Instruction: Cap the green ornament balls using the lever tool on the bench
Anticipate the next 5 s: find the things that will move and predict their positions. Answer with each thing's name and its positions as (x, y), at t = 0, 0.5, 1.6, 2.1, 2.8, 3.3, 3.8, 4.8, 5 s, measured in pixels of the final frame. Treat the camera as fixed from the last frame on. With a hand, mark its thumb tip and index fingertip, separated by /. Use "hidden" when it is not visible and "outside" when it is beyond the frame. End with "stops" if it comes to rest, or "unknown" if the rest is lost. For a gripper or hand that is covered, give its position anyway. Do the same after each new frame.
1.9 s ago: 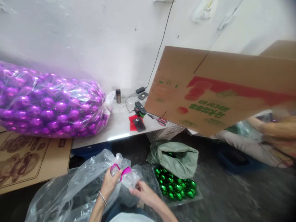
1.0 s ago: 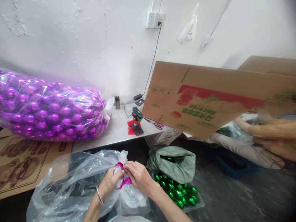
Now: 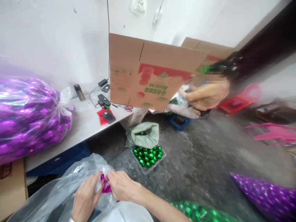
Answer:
clear plastic bag with pink tie: (62, 191) (46, 207) (43, 203) (51, 185) (91, 155) (90, 154) (90, 153) (87, 151) (90, 149)
left hand: (101, 182)/(99, 174) (97, 179)/(99, 172) (93, 171)/(94, 164) (97, 158)/(95, 149) (114, 132)/(111, 133) (113, 132)/(114, 135) (110, 130)/(111, 133) (113, 132)/(113, 131) (111, 130)/(111, 129)
right hand: (112, 182)/(108, 180) (107, 175)/(101, 175) (97, 166)/(97, 168) (101, 152)/(96, 153) (114, 127)/(113, 132) (115, 125)/(111, 127) (113, 126)/(110, 128) (116, 129)/(115, 131) (115, 129)/(115, 130)

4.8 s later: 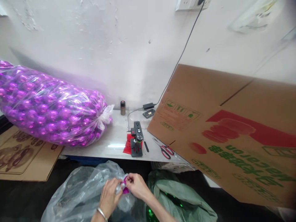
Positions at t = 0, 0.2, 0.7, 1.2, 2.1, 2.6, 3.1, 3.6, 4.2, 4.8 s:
clear plastic bag with pink tie: (83, 191) (86, 192) (85, 189) (84, 186) (82, 191) (83, 192) (81, 196) (77, 193) (63, 177) (64, 178)
left hand: (122, 186)/(124, 184) (120, 184)/(122, 180) (113, 192)/(122, 185) (110, 192)/(116, 187) (114, 184)/(116, 182) (115, 186)/(117, 186) (114, 189)/(117, 189) (108, 187)/(112, 184) (90, 164)/(93, 164) (94, 160)/(98, 161)
right hand: (129, 185)/(125, 187) (128, 182)/(127, 185) (127, 186)/(122, 187) (123, 184)/(120, 185) (123, 182)/(118, 178) (123, 183)/(118, 183) (121, 188)/(117, 186) (117, 183)/(113, 186) (104, 164)/(101, 164) (100, 159)/(98, 160)

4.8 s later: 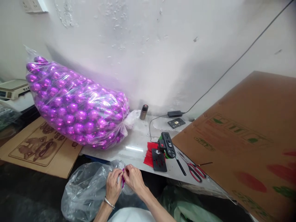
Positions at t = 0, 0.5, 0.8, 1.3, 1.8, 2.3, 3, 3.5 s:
clear plastic bag with pink tie: (90, 188) (91, 189) (90, 185) (89, 187) (86, 188) (86, 192) (87, 194) (84, 201)
left hand: (120, 173)/(123, 173) (121, 172)/(124, 168) (120, 172)/(122, 172) (116, 165)/(116, 161) (120, 170)/(119, 170) (119, 169)/(119, 168) (118, 173)/(123, 171) (115, 174)/(120, 173)
right hand: (126, 172)/(123, 172) (127, 167)/(125, 171) (124, 170)/(122, 170) (124, 164)/(122, 166) (125, 163)/(122, 164) (121, 167)/(122, 169) (122, 170)/(121, 170) (123, 175)/(120, 174)

